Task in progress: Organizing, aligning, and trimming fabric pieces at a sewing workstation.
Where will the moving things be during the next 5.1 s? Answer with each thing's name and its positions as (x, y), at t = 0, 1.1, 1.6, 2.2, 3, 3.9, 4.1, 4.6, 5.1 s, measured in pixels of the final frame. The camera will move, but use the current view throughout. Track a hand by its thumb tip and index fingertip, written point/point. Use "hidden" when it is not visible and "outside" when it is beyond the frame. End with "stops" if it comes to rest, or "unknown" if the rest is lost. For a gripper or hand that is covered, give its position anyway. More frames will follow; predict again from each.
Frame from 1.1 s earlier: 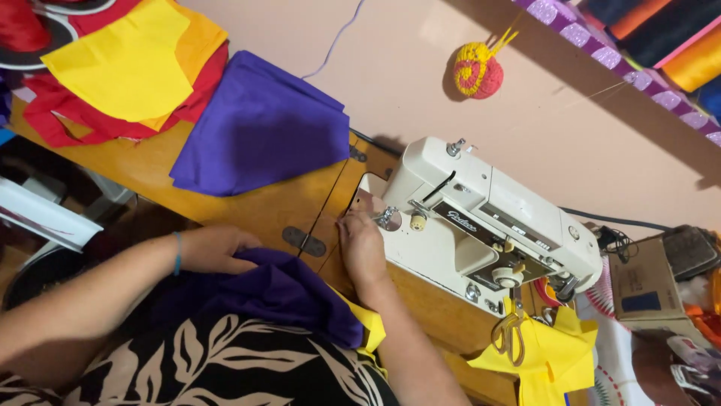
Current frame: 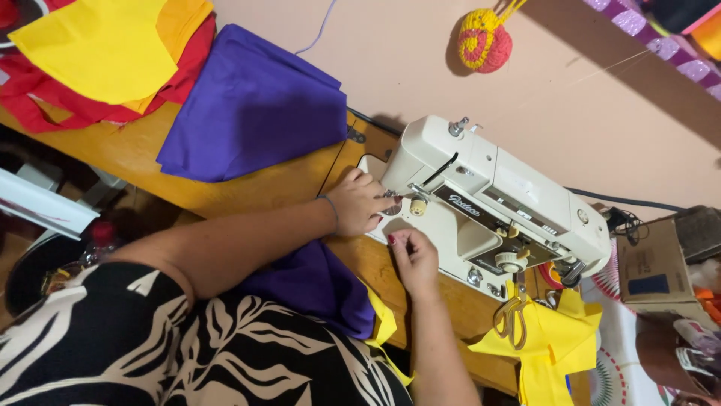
purple fabric piece with yellow panel: (315, 286) (315, 286) (315, 286) (340, 301) (297, 368) outside outside (380, 369) (367, 342)
left hand: (380, 218)/(393, 205) (374, 214)/(387, 200) (325, 245)/(310, 220) (291, 282)/(300, 266) (300, 267)/(315, 269) outside outside (259, 305)/(261, 301) (158, 159)/(205, 131)
right hand: (393, 237)/(394, 238) (430, 209)/(434, 207) (380, 295)/(387, 277) (439, 299)/(441, 294) outside/(355, 335) outside outside (549, 401)/(546, 393) outside

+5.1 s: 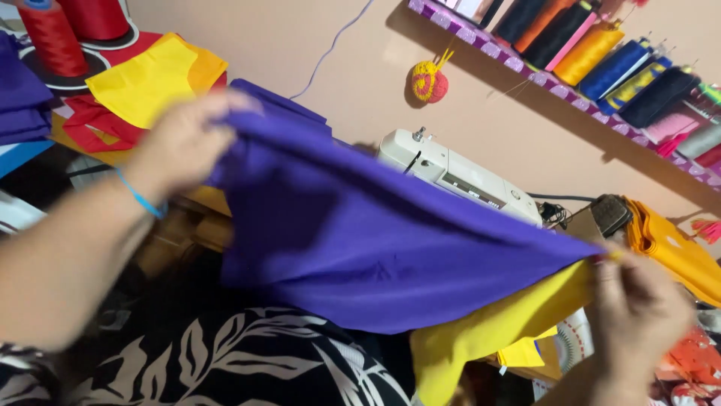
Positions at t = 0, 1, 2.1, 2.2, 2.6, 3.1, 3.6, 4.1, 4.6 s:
purple fabric piece with yellow panel: (372, 248) (286, 237) (264, 222) (262, 220) stops
left hand: (230, 136)/(260, 119) (238, 123)/(220, 122) (368, 243)/(374, 209) (367, 242)/(373, 209) (367, 247)/(373, 215) (367, 237)/(373, 204) (373, 224)/(371, 199) stops
right hand: (605, 252)/(608, 243) (384, 224)/(395, 233) (382, 222)/(380, 216) (374, 232)/(372, 215) (373, 242)/(378, 224) (373, 233)/(378, 215) (372, 231)/(378, 213) (380, 232)/(385, 219) (394, 188)/(393, 190)

